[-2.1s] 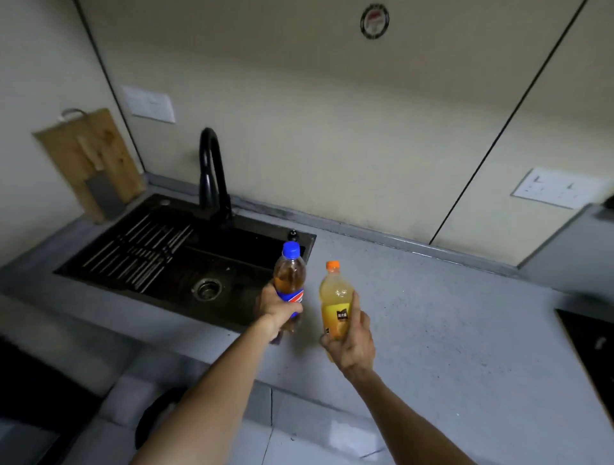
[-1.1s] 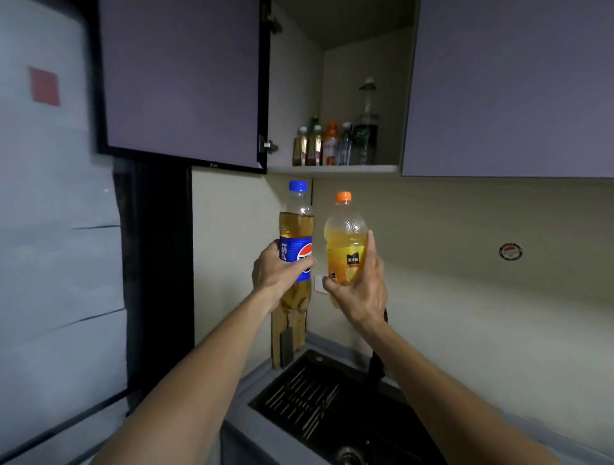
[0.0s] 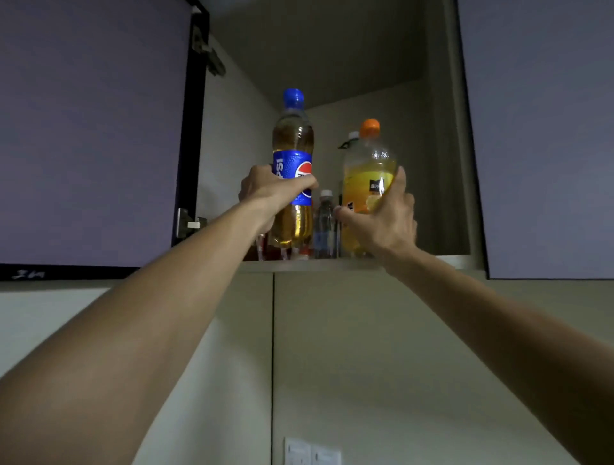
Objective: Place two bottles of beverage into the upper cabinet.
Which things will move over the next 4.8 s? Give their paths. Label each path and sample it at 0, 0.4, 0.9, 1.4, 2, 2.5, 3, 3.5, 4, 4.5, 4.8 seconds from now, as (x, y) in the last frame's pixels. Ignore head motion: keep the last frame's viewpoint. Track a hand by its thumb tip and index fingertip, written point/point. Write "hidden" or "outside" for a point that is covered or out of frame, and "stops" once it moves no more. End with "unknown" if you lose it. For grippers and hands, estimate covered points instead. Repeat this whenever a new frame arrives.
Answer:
Pepsi bottle with blue cap: (293, 171) (312, 204) (324, 208) (316, 212) (316, 210) (283, 216) (253, 219) (245, 218) stops
orange juice bottle with yellow label: (369, 190) (379, 214) (380, 211) (400, 213) (396, 217) stops
left hand: (318, 183)/(297, 176) (330, 213)/(315, 206) (342, 228)/(331, 218) (328, 239)/(317, 220) (328, 238)/(315, 218) (293, 246)/(283, 232) (254, 239)/(245, 232) (243, 241)/(232, 224) (242, 239)/(234, 222) (265, 252)/(255, 215) (272, 294)/(255, 254)
right hand: (337, 205)/(403, 164) (353, 222)/(375, 217) (353, 222)/(373, 221) (379, 238)/(398, 228) (375, 247)/(395, 238) (354, 210)/(362, 184) (256, 257)/(259, 252) (239, 257)/(245, 251) (239, 251)/(248, 232) (262, 252)/(277, 197) (282, 297)/(289, 226)

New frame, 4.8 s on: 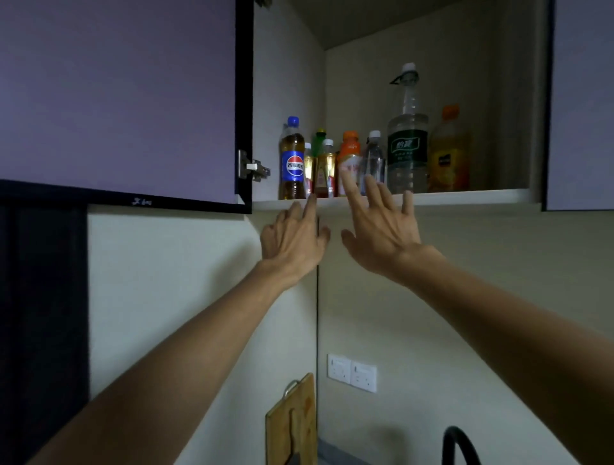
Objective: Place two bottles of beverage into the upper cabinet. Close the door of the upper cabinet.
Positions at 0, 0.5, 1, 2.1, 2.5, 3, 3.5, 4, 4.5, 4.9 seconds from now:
purple cabinet door: (120, 98) (120, 98) (120, 98) (120, 98) (61, 10) outside outside outside (314, 16) (351, 54)
left hand: (328, 226)/(311, 191) (283, 305)/(269, 255) outside/(159, 356) outside outside outside outside outside/(1, 151) (308, 185)/(334, 208) (412, 207)/(420, 209)
right hand: (338, 227)/(346, 162) (302, 336)/(310, 262) outside/(225, 357) outside outside outside outside (21, 322)/(49, 141) (354, 296)/(363, 143) (454, 291)/(455, 173)

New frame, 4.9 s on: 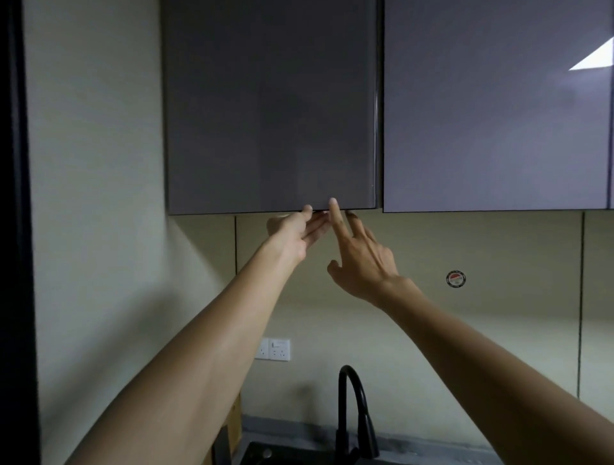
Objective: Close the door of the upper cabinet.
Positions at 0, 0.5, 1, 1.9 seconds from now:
purple cabinet door: (272, 105) (281, 133) (286, 141) (289, 137)
left hand: (313, 211)/(318, 212) (329, 214)/(330, 214) (331, 218)/(333, 213) (337, 249)/(329, 207)
right hand: (336, 258)/(334, 193) (353, 242)/(344, 210) (345, 241)/(341, 204) (348, 248)/(342, 205)

